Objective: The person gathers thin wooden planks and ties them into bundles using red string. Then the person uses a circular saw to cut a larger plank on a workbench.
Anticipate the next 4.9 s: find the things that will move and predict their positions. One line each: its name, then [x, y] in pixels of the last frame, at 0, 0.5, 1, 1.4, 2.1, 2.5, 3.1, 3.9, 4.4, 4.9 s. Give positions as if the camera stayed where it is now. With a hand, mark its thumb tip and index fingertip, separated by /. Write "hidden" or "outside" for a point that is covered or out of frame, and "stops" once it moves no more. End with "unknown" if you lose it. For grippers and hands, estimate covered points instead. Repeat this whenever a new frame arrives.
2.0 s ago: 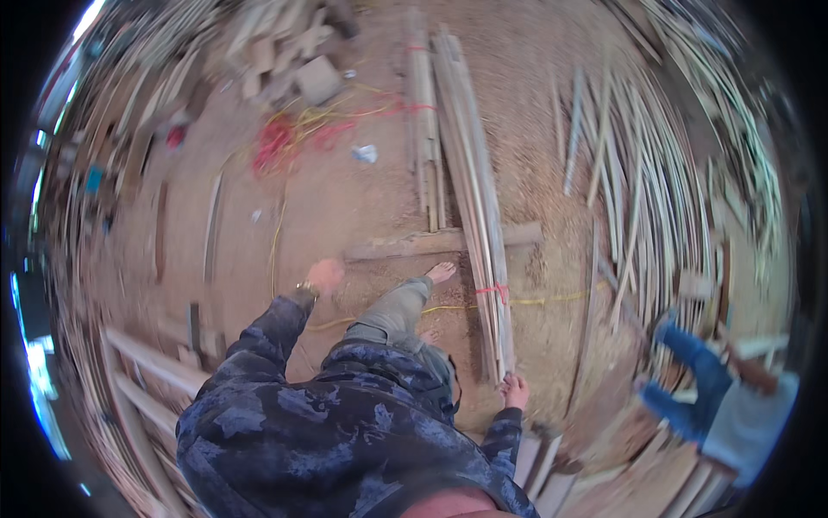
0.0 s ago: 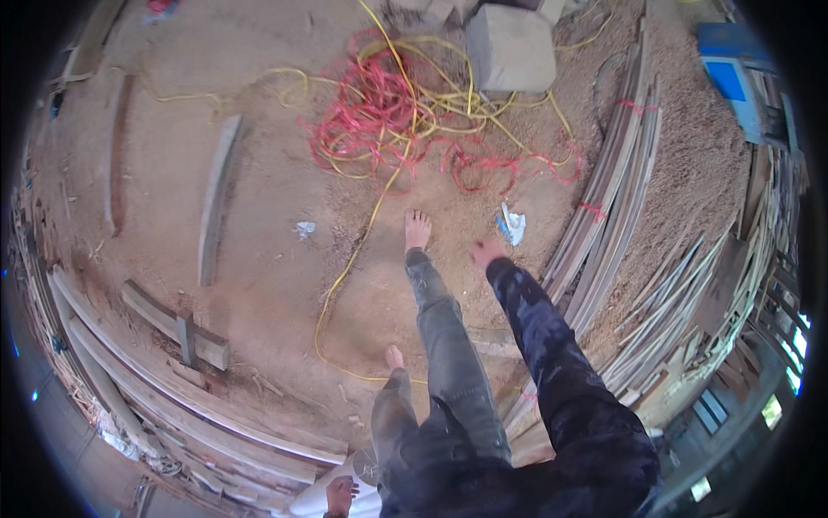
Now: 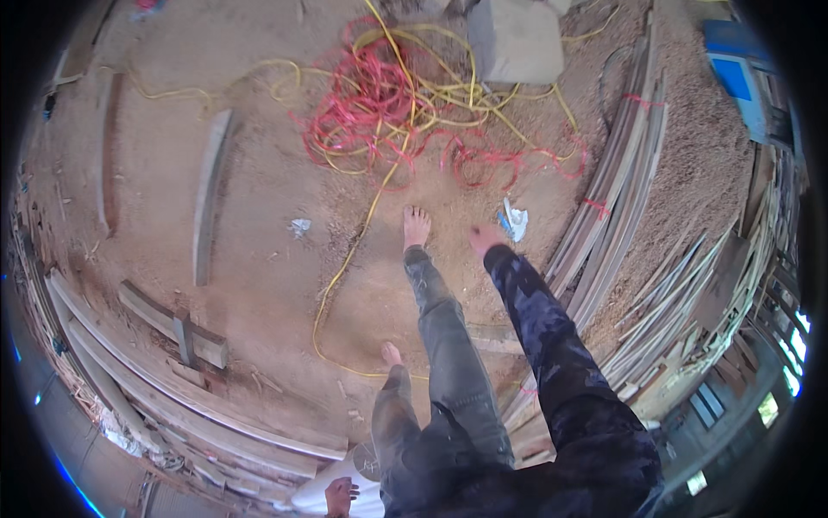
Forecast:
length of red string: hidden [373, 196] [397, 328] [373, 386] [490, 424] [528, 354] [627, 347] [664, 242] [630, 218] [646, 197]
left hand: [345, 485]/[347, 482] [349, 448]/[348, 445] [372, 289]/[380, 309] [206, 241]/[215, 270] [671, 279]/[658, 292] [603, 281]/[591, 267] [639, 257]/[631, 257] [589, 343]/[579, 349] [570, 271]/[557, 267] [575, 244]/[561, 250]
right hand: [467, 230]/[473, 235] [392, 192]/[392, 193] [432, 335]/[424, 342] [451, 428]/[445, 425] [439, 453]/[434, 449] [500, 391]/[494, 387] [577, 450]/[570, 449] [678, 282]/[675, 279] [612, 242]/[609, 242] [628, 205]/[611, 207]

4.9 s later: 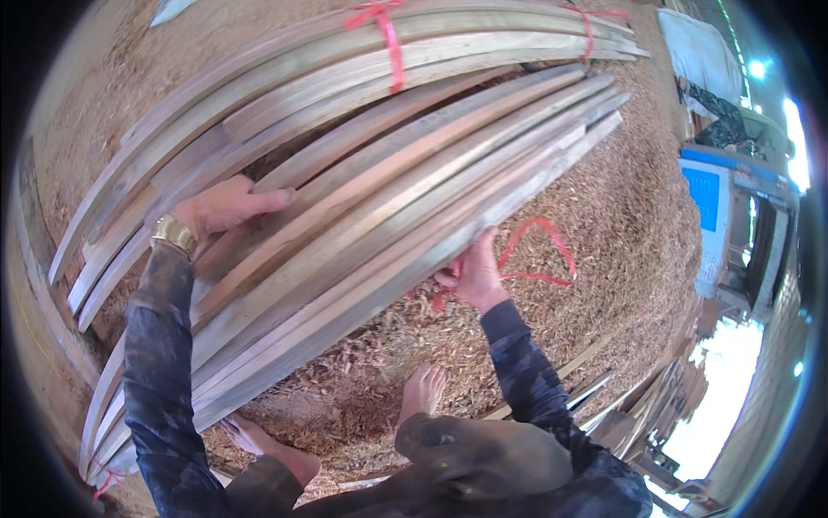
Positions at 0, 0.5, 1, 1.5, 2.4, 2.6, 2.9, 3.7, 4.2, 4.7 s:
long bundle of thin wooden planks: [369, 233] [288, 323] [245, 335] [247, 333] [325, 263] [316, 267] [303, 278] [276, 335] [287, 318] [247, 338]
length of red string: [541, 227] [520, 296] [494, 314] [444, 329] [407, 359] [405, 362] [404, 363] [432, 368] [430, 371] [343, 394]
left hand: [284, 202]/[256, 221] [343, 305]/[322, 276] [210, 316]/[217, 294] [163, 291]/[181, 271] [183, 288]/[195, 295] [171, 295]/[183, 303] [160, 307]/[173, 313] [176, 346]/[189, 356] [169, 342]/[182, 350] [113, 290]/[126, 264]
right hand: [490, 222]/[442, 229] [467, 261]/[430, 251] [422, 284]/[415, 267] [380, 414]/[371, 383] [238, 403]/[233, 393] [236, 409]/[231, 398] [229, 413]/[227, 398] [251, 425]/[242, 414] [244, 422]/[235, 407] [271, 444]/[262, 424]

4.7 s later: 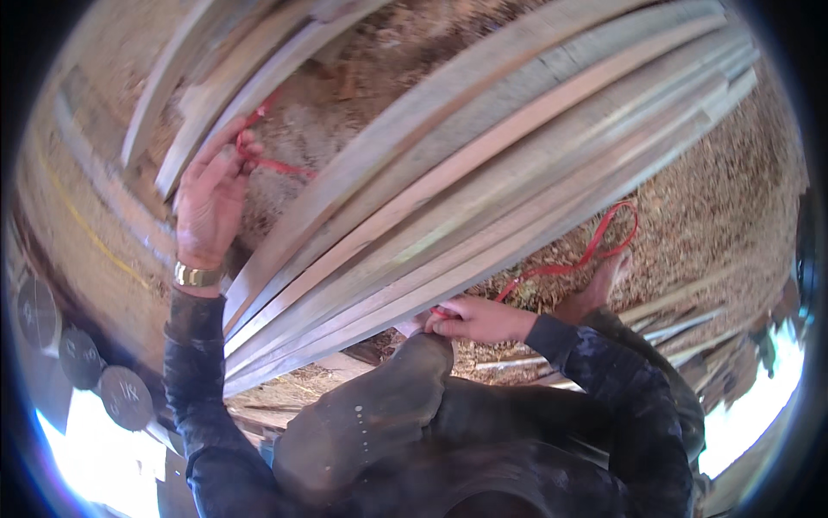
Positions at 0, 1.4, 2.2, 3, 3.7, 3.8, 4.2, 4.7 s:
long bundle of thin wooden planks: [446, 201] [446, 201] [411, 220] [414, 230] [418, 229] [415, 225] [409, 227] [426, 225]
length of red string: [556, 269] [385, 259] [304, 363] [276, 366] [291, 349] [291, 345] [299, 342] [298, 348]
left hand: [236, 157]/[253, 123] [516, 321]/[524, 313] [323, 162]/[340, 178] [333, 204]/[345, 212] [328, 219]/[345, 215] [332, 220]/[347, 211] [337, 218]/[353, 213] [320, 185]/[334, 180]
right hand: [436, 328]/[421, 303] [532, 284]/[499, 284] [421, 265]/[395, 266] [381, 293]/[363, 293] [441, 326]/[425, 325] [437, 336]/[425, 328] [431, 339]/[424, 328] [433, 316]/[423, 316]

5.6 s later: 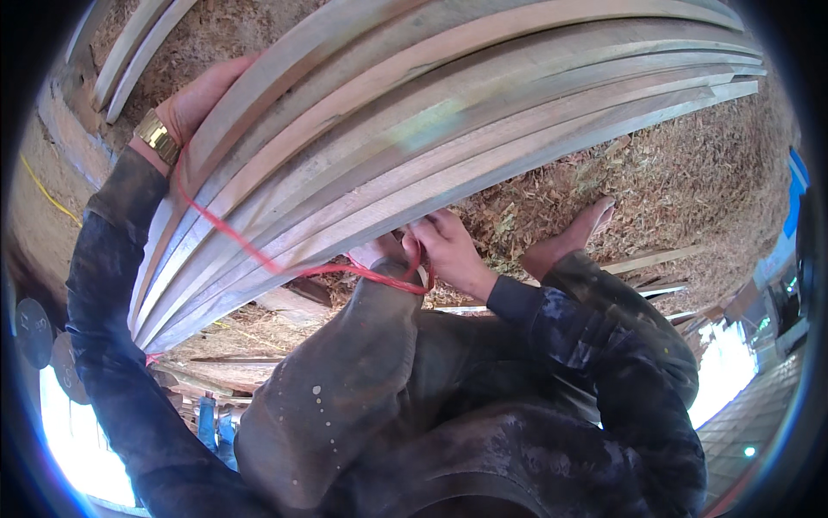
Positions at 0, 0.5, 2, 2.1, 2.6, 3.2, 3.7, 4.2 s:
long bundle of thin wooden planks: [382, 142] [372, 142] [365, 128] stops
length of red string: [278, 269] [259, 276] [281, 202] [276, 198] [261, 200] [359, 113] [480, 58] [512, 52]
left hand: [261, 57]/[292, 81] [266, 104]/[285, 108] [248, 61]/[248, 77] [255, 73]/[257, 88] [218, 82]/[204, 98] outside outside outside
right hand: [409, 219]/[399, 218] [406, 200]/[400, 179] [354, 275]/[350, 255] [349, 263]/[336, 238] [358, 218]/[350, 223] [482, 150]/[488, 166] [457, 182]/[455, 167] [517, 152]/[518, 160]

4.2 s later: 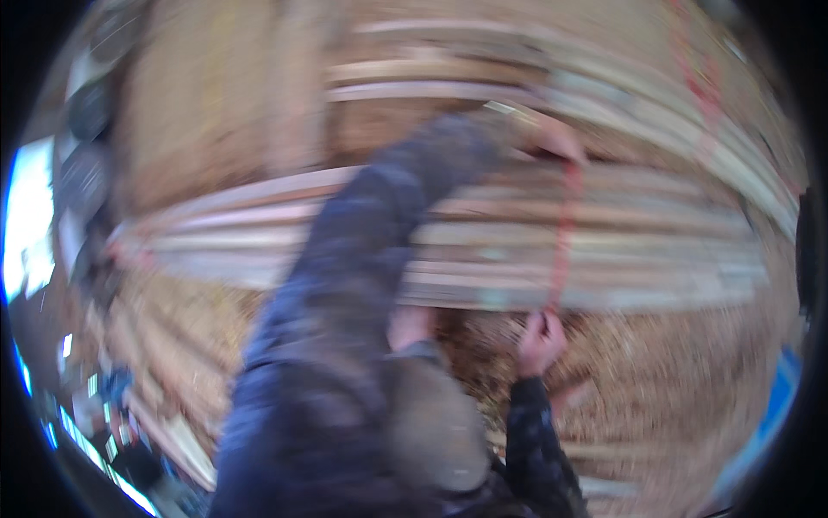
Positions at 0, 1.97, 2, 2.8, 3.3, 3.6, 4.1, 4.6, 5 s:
long bundle of thin wooden planks: [453, 240] [581, 274] [571, 266] [453, 291] [509, 303] [509, 303] [556, 294] [534, 265] [597, 275]
length of red string: [564, 240] [621, 296] [617, 276] [616, 251] [618, 284] [619, 301] [663, 280] [605, 300] [598, 359]
left hand: [585, 166]/[573, 176] [662, 187]/[650, 205] [653, 183]/[643, 201] [675, 292]/[654, 292] [665, 353]/[660, 341] [533, 185]/[486, 204] [465, 196]/[436, 208] [491, 322]/[493, 243] [577, 347]/[623, 323]
right hand: [537, 313]/[535, 320] [659, 277]/[643, 303] [643, 258]/[629, 284] [678, 313]/[659, 320] [632, 331]/[617, 319] [640, 324]/[621, 347] [729, 287]/[705, 329] [615, 362]/[602, 383] [623, 364]/[602, 390]

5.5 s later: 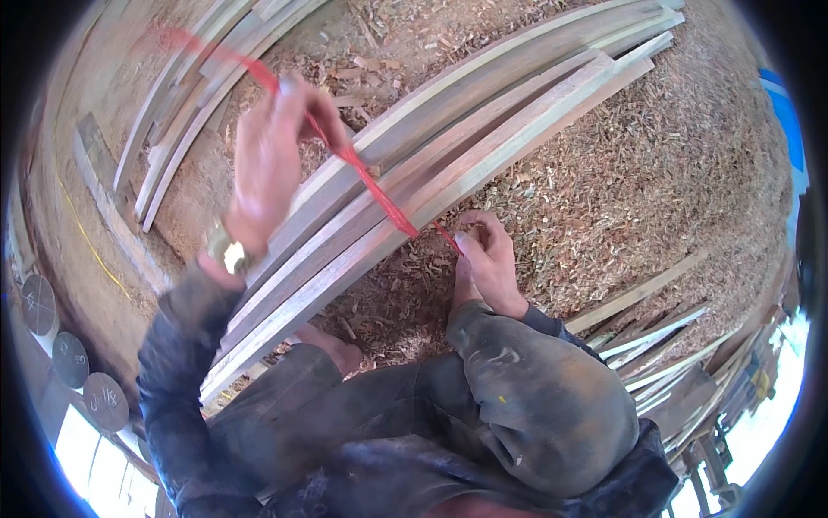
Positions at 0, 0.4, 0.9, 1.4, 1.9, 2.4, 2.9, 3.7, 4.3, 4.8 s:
long bundle of thin wooden planks: [375, 194] [375, 194] [375, 194] [352, 214] [300, 269] [300, 268] [300, 268] [300, 268] [298, 276] [259, 276]
length of red string: [386, 205] [377, 189] [379, 183] [392, 209] [392, 199] [269, 116] [401, 202] [384, 222] [338, 279] [332, 153]
left hand: [299, 85]/[330, 124] [236, 1]/[258, 22] [316, 62]/[336, 89] [340, 96]/[342, 114] [365, 93]/[365, 100] [298, 107]/[309, 155] [323, 144]/[329, 151] [344, 146]/[358, 203] [254, 14]/[246, 76] [447, 181]/[433, 178]
right hand: [460, 232]/[462, 222] [431, 218]/[422, 205] [463, 248]/[465, 249] [492, 303]/[493, 298] [473, 249]/[482, 259] [256, 226]/[315, 242] [357, 139]/[380, 147] [411, 184]/[424, 216] [479, 491]/[520, 450] [449, 108]/[429, 121]

